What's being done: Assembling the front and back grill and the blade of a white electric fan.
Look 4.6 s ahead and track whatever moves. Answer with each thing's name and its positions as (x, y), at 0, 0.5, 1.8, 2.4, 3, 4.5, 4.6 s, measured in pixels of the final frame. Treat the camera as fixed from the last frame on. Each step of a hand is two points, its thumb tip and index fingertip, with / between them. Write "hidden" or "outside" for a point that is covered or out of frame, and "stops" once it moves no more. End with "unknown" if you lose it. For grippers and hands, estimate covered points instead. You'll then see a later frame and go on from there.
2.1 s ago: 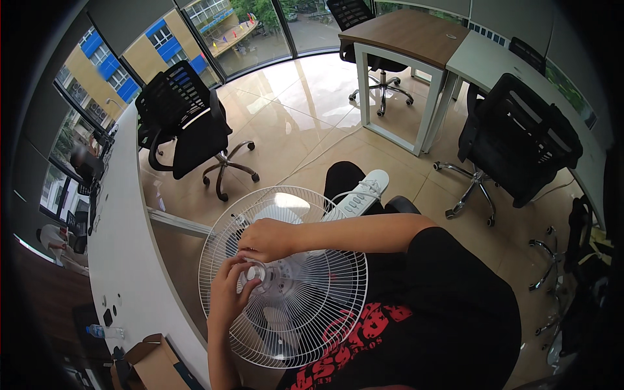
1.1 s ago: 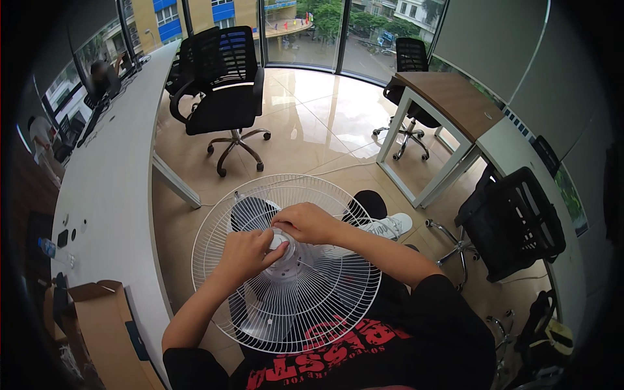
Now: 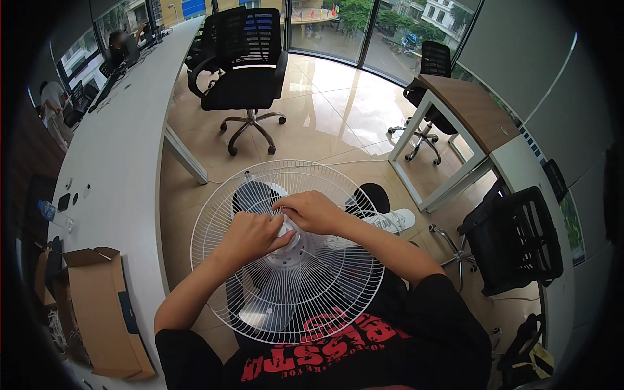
orange and blue screwdriver: hidden hidden hidden hidden (304, 191) (210, 246) (212, 255)
white fan with rear grill and clear blades: (287, 252) (286, 250) (285, 250) (286, 251) (287, 250) (251, 281) (251, 281)
white blade locking cap: (286, 230) (285, 228) (283, 229) (281, 227) (281, 231) (237, 274) (237, 274)
left hand: (292, 236)/(268, 230) (290, 234)/(268, 227) (287, 231)/(267, 228) (286, 228)/(266, 232) (285, 230)/(264, 234) (183, 272)/(181, 274) (183, 281)/(181, 281)
right hand: (286, 213)/(278, 208) (284, 213)/(275, 207) (282, 214)/(274, 210) (281, 213)/(274, 210) (286, 193)/(283, 187) (226, 239)/(216, 229) (228, 246)/(217, 236)

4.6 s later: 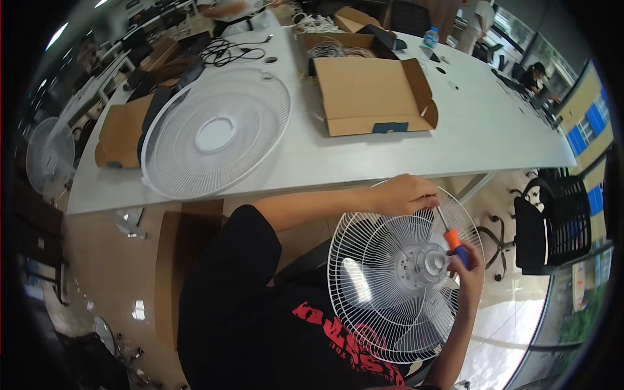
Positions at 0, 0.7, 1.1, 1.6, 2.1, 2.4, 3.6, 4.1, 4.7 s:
white Toshiba front fan grill: (215, 135) (218, 136) (197, 95) (326, 60) (510, 241) (502, 263) (483, 308) (471, 303) (469, 306)
orange and blue screwdriver: (452, 239) (473, 227) (489, 233) (503, 252) (514, 285) (516, 317) (489, 374) (489, 372) (483, 378)
white fan with rear grill and clear blades: (412, 267) (412, 267) (412, 267) (412, 267) (412, 267) (412, 267) (412, 267) (431, 307) (430, 310)
left hand: (436, 208)/(431, 203) (271, 158)/(265, 139) (192, 94)/(197, 83) (143, 8)/outside (376, 31)/(411, 43) (431, 109)/(440, 124) (446, 204)/(449, 217) (445, 208)/(449, 224) (447, 209)/(445, 219)
right hand: (456, 254)/(460, 242) (469, 242)/(468, 235) (476, 242)/(477, 236) (496, 250)/(485, 245) (515, 281)/(501, 273) (515, 305)/(506, 305) (479, 366)/(476, 371) (481, 365)/(477, 368) (475, 372)/(469, 376)

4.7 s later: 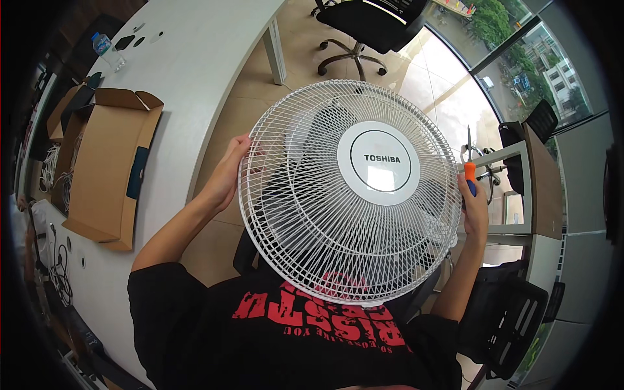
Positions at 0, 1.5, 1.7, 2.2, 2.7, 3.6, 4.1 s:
left hand: (243, 136)/(258, 137) (244, 138)/(254, 142) (245, 137)/(254, 141) (243, 132)/(255, 139) (260, 134)/(267, 126) (258, 128)/(273, 130) (256, 129)/(271, 131)

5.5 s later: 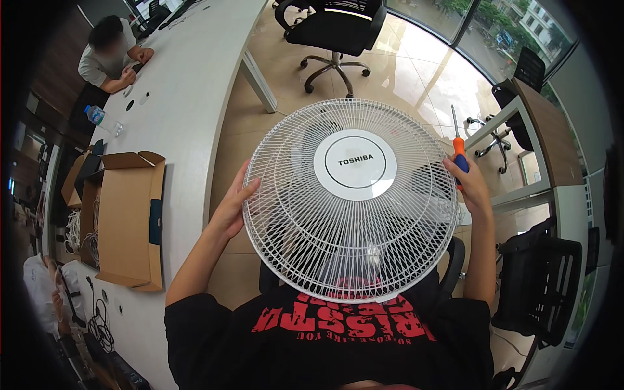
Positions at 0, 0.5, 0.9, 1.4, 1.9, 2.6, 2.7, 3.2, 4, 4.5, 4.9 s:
white Toshiba front fan grill: (352, 187) (358, 190) (355, 182) (350, 175) (340, 184) (329, 197) (328, 197) (331, 195) stops
orange and blue screwdriver: (458, 145) (464, 152) (459, 153) (450, 146) (443, 143) (433, 138) (433, 138) (438, 141) (402, 90) (356, 85) (358, 97)
white fan with rear grill and clear blades: (350, 202) (351, 203) (350, 198) (347, 196) (342, 205) (333, 216) (332, 217) (334, 212) stops
left hand: (257, 179)/(255, 161) (272, 195)/(264, 161) (272, 186)/(265, 156) (266, 176)/(261, 156) (226, 158)/(247, 167) (250, 146)/(258, 155) (249, 148)/(258, 155) (254, 148)/(257, 150) (258, 150)/(261, 148) stops
right hand: (443, 163)/(445, 160) (453, 165)/(454, 165) (450, 166)/(450, 166) (441, 155)/(440, 156) (434, 153)/(430, 156) (424, 152)/(423, 152) (425, 153)/(423, 152) (428, 156)/(428, 154) (390, 109)/(404, 112) (351, 98)/(362, 90) (343, 102)/(364, 118)

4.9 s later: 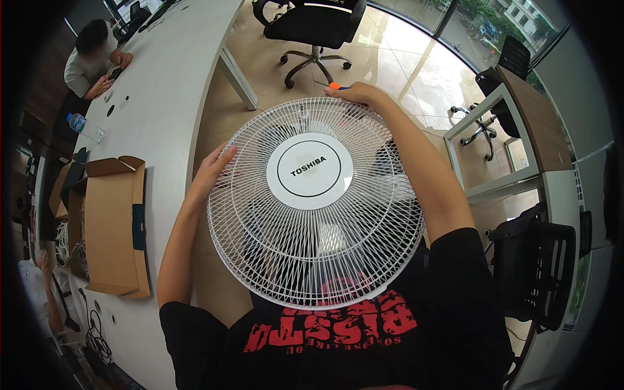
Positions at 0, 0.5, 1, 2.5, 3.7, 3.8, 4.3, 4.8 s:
orange and blue screwdriver: (335, 87) (333, 90) (332, 82) (412, 115) (448, 219) (447, 216) (353, 139) (160, 166)
white fan with rear grill and clear blades: (316, 204) (314, 203) (316, 203) (320, 206) (327, 218) (327, 217) (318, 206) (313, 205)
left hand: (235, 146)/(239, 146) (234, 145)/(240, 146) (231, 142)/(239, 144) (213, 157)/(221, 173) (217, 163)/(229, 166) (218, 163)/(231, 166) (228, 159)/(242, 165) (225, 166)/(230, 159)
right hand: (321, 92)/(343, 107) (321, 93)/(344, 103) (323, 91)/(346, 98) (402, 128)/(402, 134) (428, 249)/(437, 234) (428, 245)/(436, 229) (378, 208)/(358, 146) (154, 168)/(162, 163)

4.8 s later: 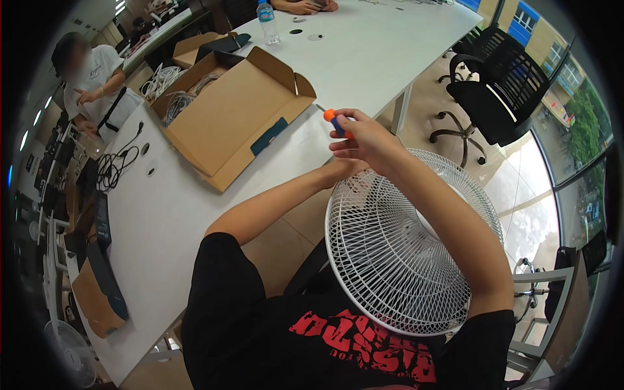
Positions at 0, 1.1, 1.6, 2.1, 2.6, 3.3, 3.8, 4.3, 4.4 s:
orange and blue screwdriver: (331, 117) (305, 114) stops
left hand: (374, 164)/(377, 162) (380, 161)/(378, 172) (380, 161)/(378, 172) (380, 162)/(375, 172) (377, 157)/(377, 171) (345, 274)/(375, 253) (361, 279)/(380, 278) (358, 283)/(376, 280) (359, 288)/(380, 282)
right hand: (335, 116)/(334, 116) (477, 176)/(473, 191) (479, 180)/(470, 195) (477, 186)/(467, 195) stops

